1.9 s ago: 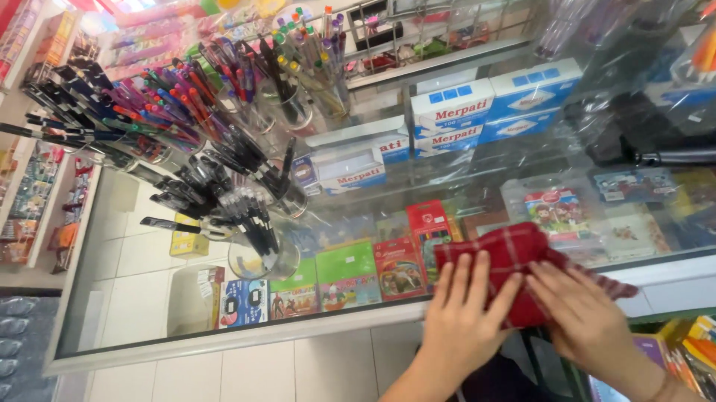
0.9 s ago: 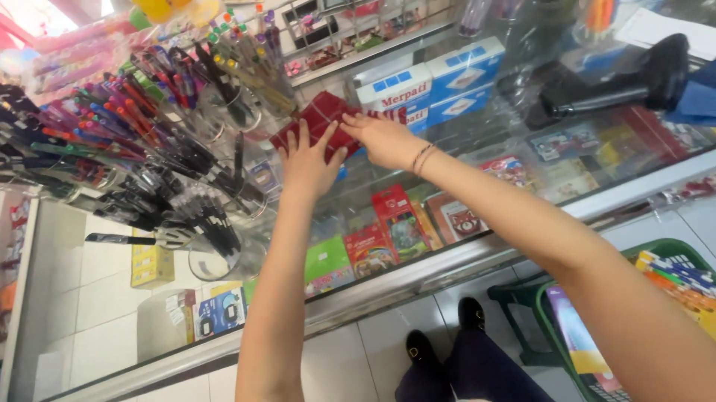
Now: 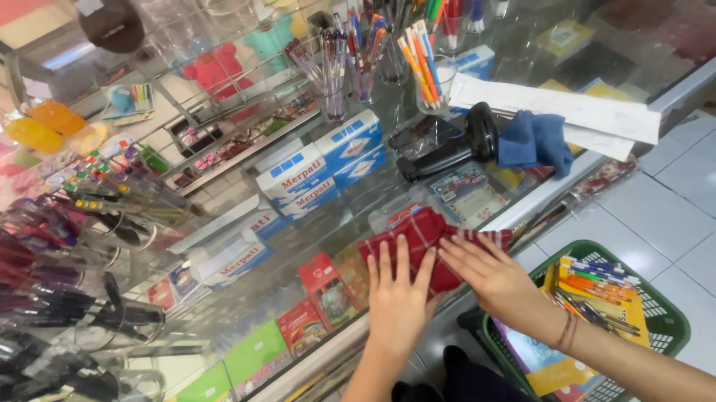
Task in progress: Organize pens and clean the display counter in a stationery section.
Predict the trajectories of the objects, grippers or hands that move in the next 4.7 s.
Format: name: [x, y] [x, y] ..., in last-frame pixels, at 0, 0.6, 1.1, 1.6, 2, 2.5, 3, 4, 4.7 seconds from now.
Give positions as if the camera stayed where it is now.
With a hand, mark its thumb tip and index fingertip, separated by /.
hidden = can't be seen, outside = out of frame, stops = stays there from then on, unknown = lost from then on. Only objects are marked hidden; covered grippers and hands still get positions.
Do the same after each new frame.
red checkered cloth: [420, 246] [330, 233] stops
stack of long white paper strips: [554, 112] [538, 109] [528, 103] [536, 101] [600, 68] [553, 138] [341, 282] [317, 328] outside
left hand: [440, 295]/[430, 248] [361, 269]/[340, 217] [387, 254]/[376, 214] [393, 264]/[381, 226] [398, 268]/[388, 229] [457, 275]/[447, 260] [254, 352]/[242, 339] outside/[181, 387] outside
right hand: [479, 288]/[440, 251] [573, 131]/[597, 66] [558, 141]/[569, 103] [551, 141]/[572, 99] [610, 116]/[651, 93] [498, 217]/[480, 193] [447, 200]/[445, 151] [404, 270]/[396, 240] [312, 382]/[303, 354]

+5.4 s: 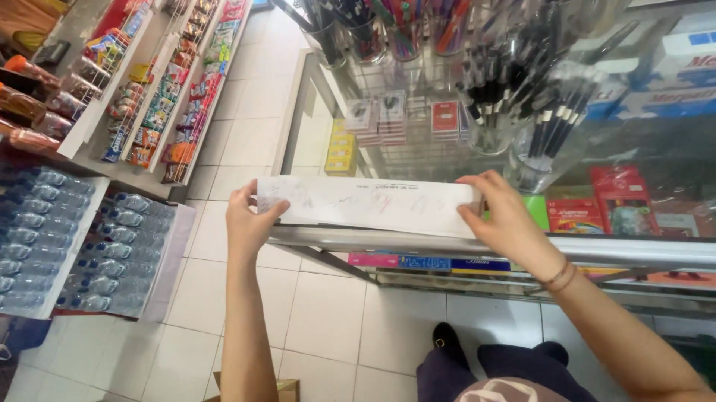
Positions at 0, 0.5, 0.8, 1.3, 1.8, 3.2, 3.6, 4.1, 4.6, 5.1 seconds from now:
stack of long white paper strips: [367, 204] [363, 206] [368, 202] [392, 189] [405, 192] outside stops
glass of black pens with clear caps: [535, 159] [535, 159] [535, 159] [535, 159] [535, 159] outside outside outside outside outside
left hand: [286, 204]/[255, 181] [292, 214]/[270, 187] [310, 230]/[287, 180] [324, 225]/[316, 180] [314, 228]/[312, 179] outside outside outside outside outside
right hand: [461, 211]/[459, 185] [464, 210]/[463, 176] [449, 232]/[463, 180] [457, 227]/[465, 178] [464, 223]/[480, 170] outside outside outside outside outside

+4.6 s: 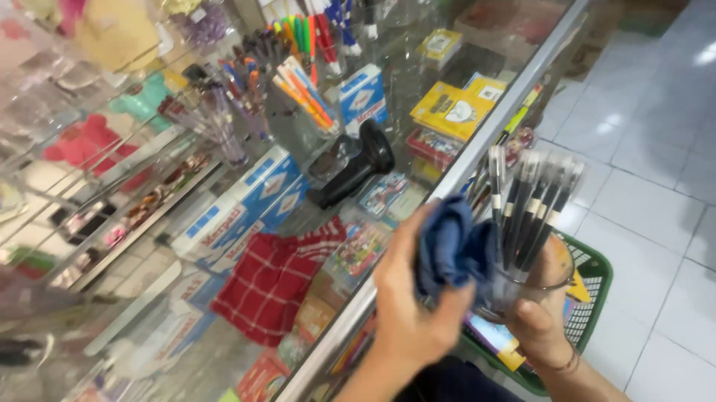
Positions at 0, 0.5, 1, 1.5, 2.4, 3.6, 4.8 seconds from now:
blue cloth: [450, 248] outside [344, 399] outside outside [387, 381] [385, 262]
glass of black pens with clear caps: [524, 266] [434, 306] [408, 364] [416, 354] [441, 350] [437, 324] [481, 241]
left hand: [468, 274]/[430, 202] outside [344, 401]/[357, 367] outside [355, 372]/[348, 307] [382, 368]/[366, 330] [310, 314]/[288, 283]
right hand: [523, 297]/[513, 221] [449, 400]/[395, 287] outside/[379, 333] outside/[395, 336] [501, 398]/[406, 316] outside/[421, 287] [501, 260]/[468, 210]

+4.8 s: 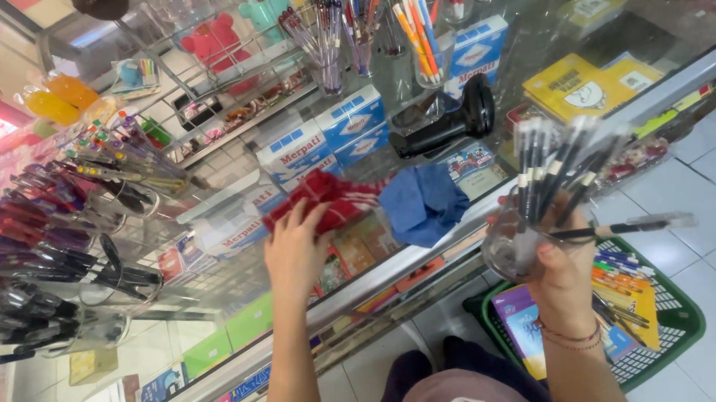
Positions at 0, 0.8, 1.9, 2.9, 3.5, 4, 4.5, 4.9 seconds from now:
red checkered cloth: [319, 201] [415, 351] [323, 300] [303, 327] [312, 261] [318, 244] [300, 264] [300, 264]
glass of black pens with clear caps: [531, 229] [391, 280] [375, 287] [344, 293] [335, 303] [426, 225] [350, 234] [209, 187]
left hand: [338, 241]/[328, 206] [390, 331]/[349, 317] [336, 330]/[334, 300] [318, 345]/[305, 312] [317, 306]/[328, 281] [351, 261]/[320, 222] [352, 281]/[320, 229] [183, 280]/[151, 251]
right hand: [544, 244]/[531, 188] [388, 312]/[395, 226] [407, 323]/[404, 231] [327, 354]/[335, 251] [324, 355]/[338, 252] [428, 232]/[408, 193] [360, 263]/[344, 206] [208, 203]/[207, 160]

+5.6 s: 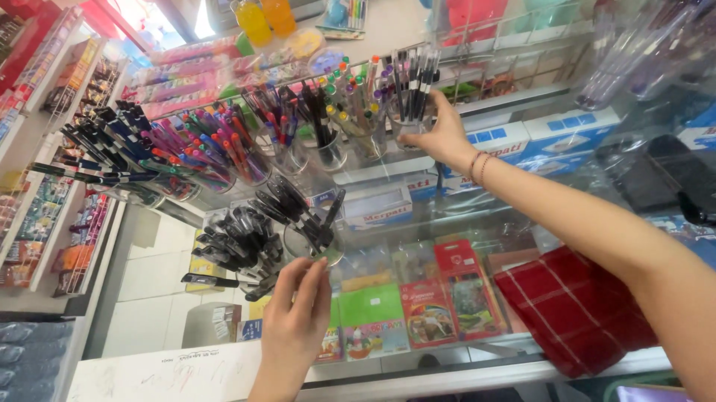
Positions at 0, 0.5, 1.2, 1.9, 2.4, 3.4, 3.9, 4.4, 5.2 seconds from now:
glass of black pens with dark caps: [313, 237] [313, 237] [313, 233] [660, 278] outside outside outside outside outside
left hand: [323, 278]/[320, 260] [280, 305]/[236, 292] [282, 295]/[183, 277] [511, 334]/[493, 293] [715, 292]/outside outside outside outside [707, 352]/[705, 312]
right hand: [400, 139]/[421, 96] [398, 144]/[417, 98] [303, 270]/[320, 199] [637, 327]/[646, 212] outside outside outside outside outside

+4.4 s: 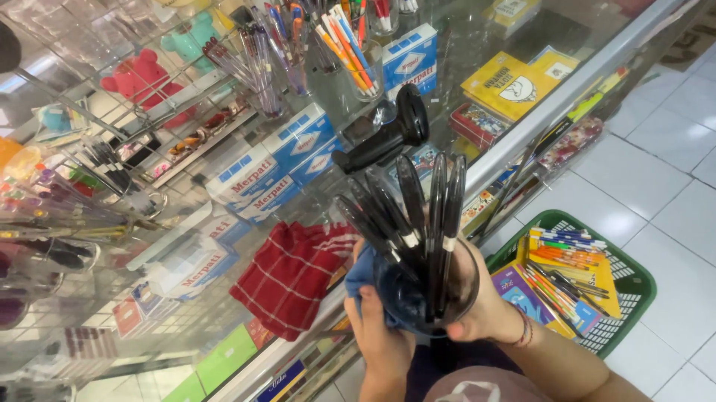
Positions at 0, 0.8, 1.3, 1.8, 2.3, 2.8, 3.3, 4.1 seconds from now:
red checkered cloth: [289, 276] [289, 276] [289, 276] [289, 276] [289, 276] [289, 276] [283, 283] [447, 325]
blue cloth: [378, 288] [385, 287] [321, 289] [357, 252] [401, 290] [369, 195] [372, 214] [372, 214]
glass of black pens with dark caps: [427, 281] [417, 289] [404, 266] [416, 254] [435, 248] [488, 201] [472, 211] [425, 248]
left hand: [374, 286]/[372, 250] [360, 279]/[370, 243] [379, 311]/[351, 258] [360, 264]/[377, 243] [396, 265]/[410, 255] [422, 201]/[393, 169] [321, 310]/[299, 274] [450, 303]/[442, 309]
right hand: [451, 328]/[416, 218] [454, 333]/[391, 253] [403, 315]/[388, 226] [399, 296]/[408, 221] [410, 290]/[423, 213] [478, 226]/[503, 165] [485, 226]/[462, 175] [454, 289]/[403, 237]

